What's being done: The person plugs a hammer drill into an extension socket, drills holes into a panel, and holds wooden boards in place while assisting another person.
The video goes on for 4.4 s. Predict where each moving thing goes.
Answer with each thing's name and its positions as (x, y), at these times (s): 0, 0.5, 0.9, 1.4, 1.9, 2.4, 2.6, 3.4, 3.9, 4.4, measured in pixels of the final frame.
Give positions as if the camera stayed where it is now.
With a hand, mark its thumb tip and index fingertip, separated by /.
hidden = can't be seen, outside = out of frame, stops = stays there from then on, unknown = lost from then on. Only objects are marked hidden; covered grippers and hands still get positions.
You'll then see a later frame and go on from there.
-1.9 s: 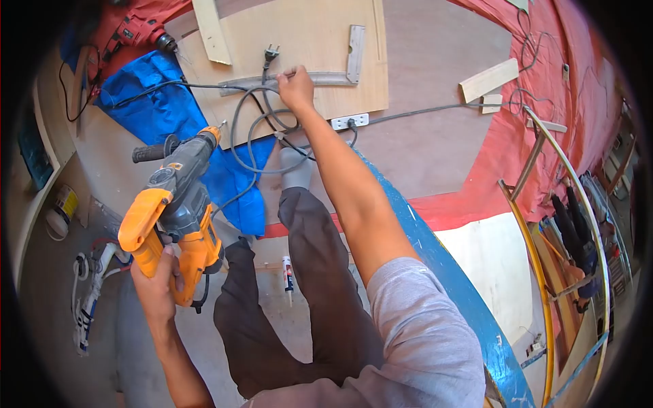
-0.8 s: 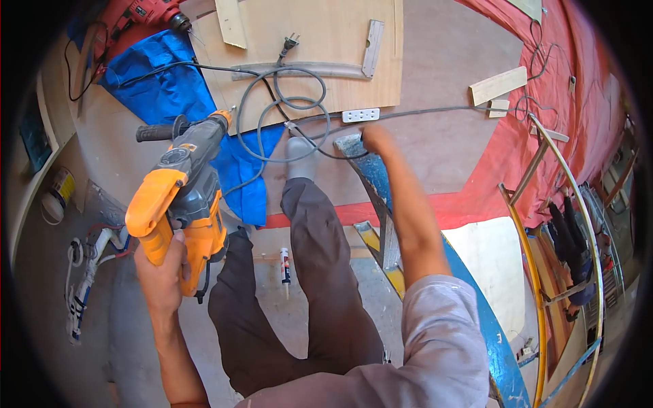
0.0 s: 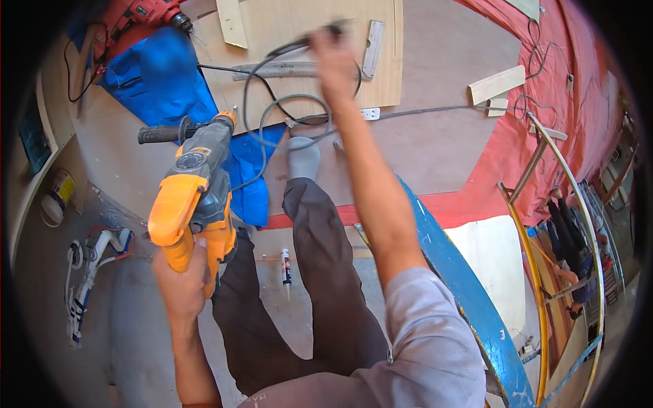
orange and grey hammer drill: (196, 194) (196, 202) (195, 195) (190, 196) (192, 192) (184, 196) (181, 201) (193, 364) (196, 394) (221, 406)
grey power cord with plug: (304, 42) (365, 130) (367, 124) (367, 118) stops
black power cord with plug: (336, 30) (348, 55) stops
left hand: (201, 239)/(197, 233) (187, 236)/(187, 234) (188, 236)/(186, 229) (188, 236)/(186, 231) (197, 237)/(193, 231) (195, 237)/(195, 231) (205, 243)/(196, 229) (200, 380)/(180, 368) (206, 366)/(208, 362) (216, 378)/(216, 376)
right hand: (318, 32)/(319, 40) (366, 135)/(374, 137) (366, 130)/(372, 134) (374, 125)/(378, 112) (375, 122)/(378, 125) (363, 117)/(365, 124) (263, 197)/(270, 194) (223, 370)/(222, 360) outside outside

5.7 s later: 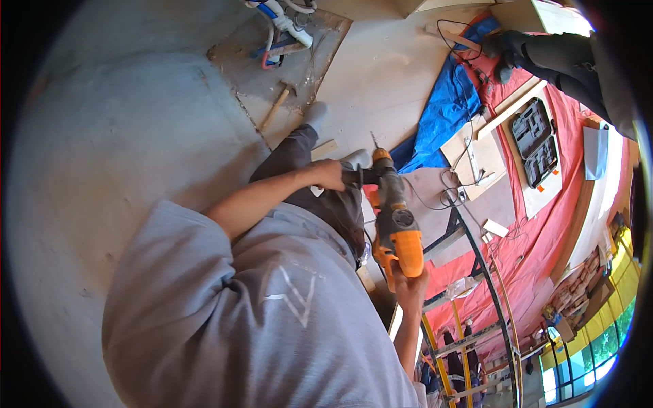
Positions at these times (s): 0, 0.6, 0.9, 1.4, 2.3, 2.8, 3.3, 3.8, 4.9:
orange and grey hammer drill: (396, 216) (381, 194) (363, 177) (351, 167) (348, 160) (345, 160) (345, 158) stops
left hand: (338, 187)/(330, 183) (337, 183)/(336, 175) (330, 176)/(328, 171) (329, 174)/(324, 167) (326, 167)/(322, 162) stops
right hand: (395, 265)/(402, 254) (388, 228)/(393, 215) (366, 193)/(371, 178) (352, 174)/(352, 160) (346, 160)/(347, 154) (342, 155)/(344, 152) stops

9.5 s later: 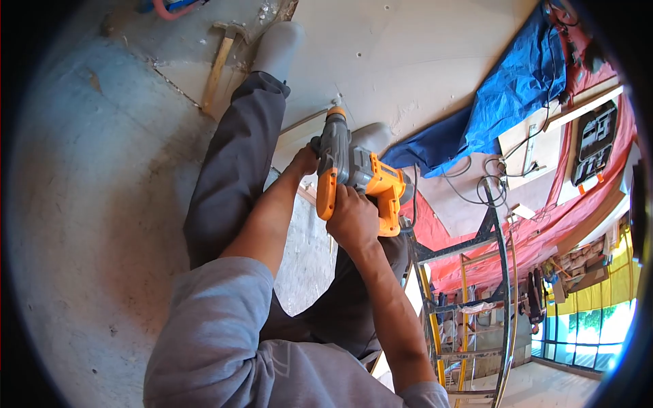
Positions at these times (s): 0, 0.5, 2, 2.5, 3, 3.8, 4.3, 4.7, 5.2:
orange and grey hammer drill: (346, 164) (349, 175) (402, 126) (405, 121) (405, 119) (412, 97) (413, 99) (404, 95) (402, 94)
left hand: (319, 158)/(318, 150) (325, 171)/(321, 159) (353, 103)/(346, 94) (350, 99)/(346, 91) (350, 99)/(344, 90) (356, 86)/(348, 80) (354, 92)/(348, 82) (351, 90)/(345, 79) (351, 87)/(343, 77)
right hand: (338, 207)/(340, 196) (342, 222)/(343, 209) (407, 192)/(419, 155) (412, 181)/(421, 144) (411, 175)/(421, 144) (428, 132)/(437, 110) (430, 131)/(439, 119) (421, 130)/(430, 118) (412, 123)/(427, 116)

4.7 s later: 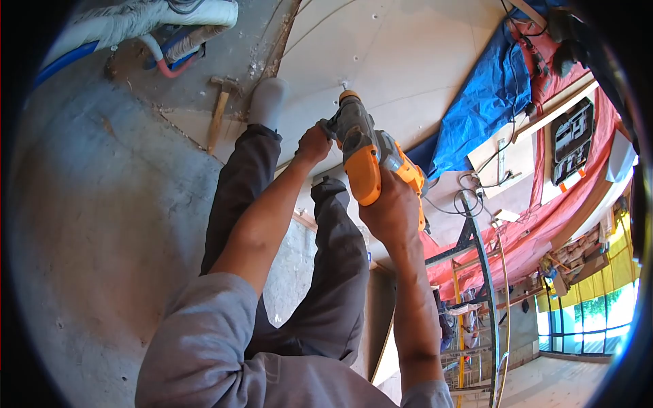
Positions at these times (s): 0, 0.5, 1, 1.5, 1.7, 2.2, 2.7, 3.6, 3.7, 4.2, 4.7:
orange and grey hammer drill: (366, 149) (365, 149) (364, 148) (364, 146) (365, 146) (364, 146) (361, 141) (362, 137) (361, 137) (366, 144) (375, 210)
left hand: (329, 140)/(324, 129) (328, 136)/(322, 128) (329, 135)/(323, 128) (330, 136)/(324, 127) (330, 137)/(323, 127) (329, 137)/(323, 127) (328, 133)/(323, 124) (327, 129)/(323, 124) (327, 130)/(323, 123) (326, 139)/(324, 129) (329, 182)/(326, 168)
right hand: (368, 190)/(374, 180) (361, 186)/(372, 179) (360, 186)/(371, 178) (361, 184)/(371, 178) (361, 184)/(371, 179) (361, 183)/(370, 178) (360, 177)/(368, 171) (354, 170)/(363, 164) (354, 171)/(362, 166) (362, 188)/(368, 177) (373, 280)/(379, 262)

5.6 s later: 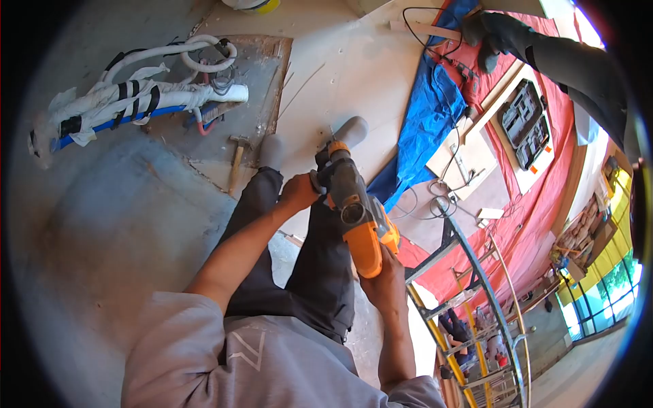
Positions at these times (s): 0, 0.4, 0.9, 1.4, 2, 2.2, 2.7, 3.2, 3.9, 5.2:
orange and grey hammer drill: (356, 209) (367, 156) (369, 115) (365, 101) (363, 100) (364, 100) (361, 94) stops
left hand: (323, 188)/(313, 183) (332, 150)/(324, 147) (335, 112)/(330, 112) (337, 105)/(331, 105) stops
right hand: (363, 262)/(370, 243) (386, 195)/(385, 173) (377, 134)/(377, 118) (373, 112)/(371, 98) (371, 111)/(369, 98) (373, 111)/(371, 98) (366, 99)/(367, 92) stops

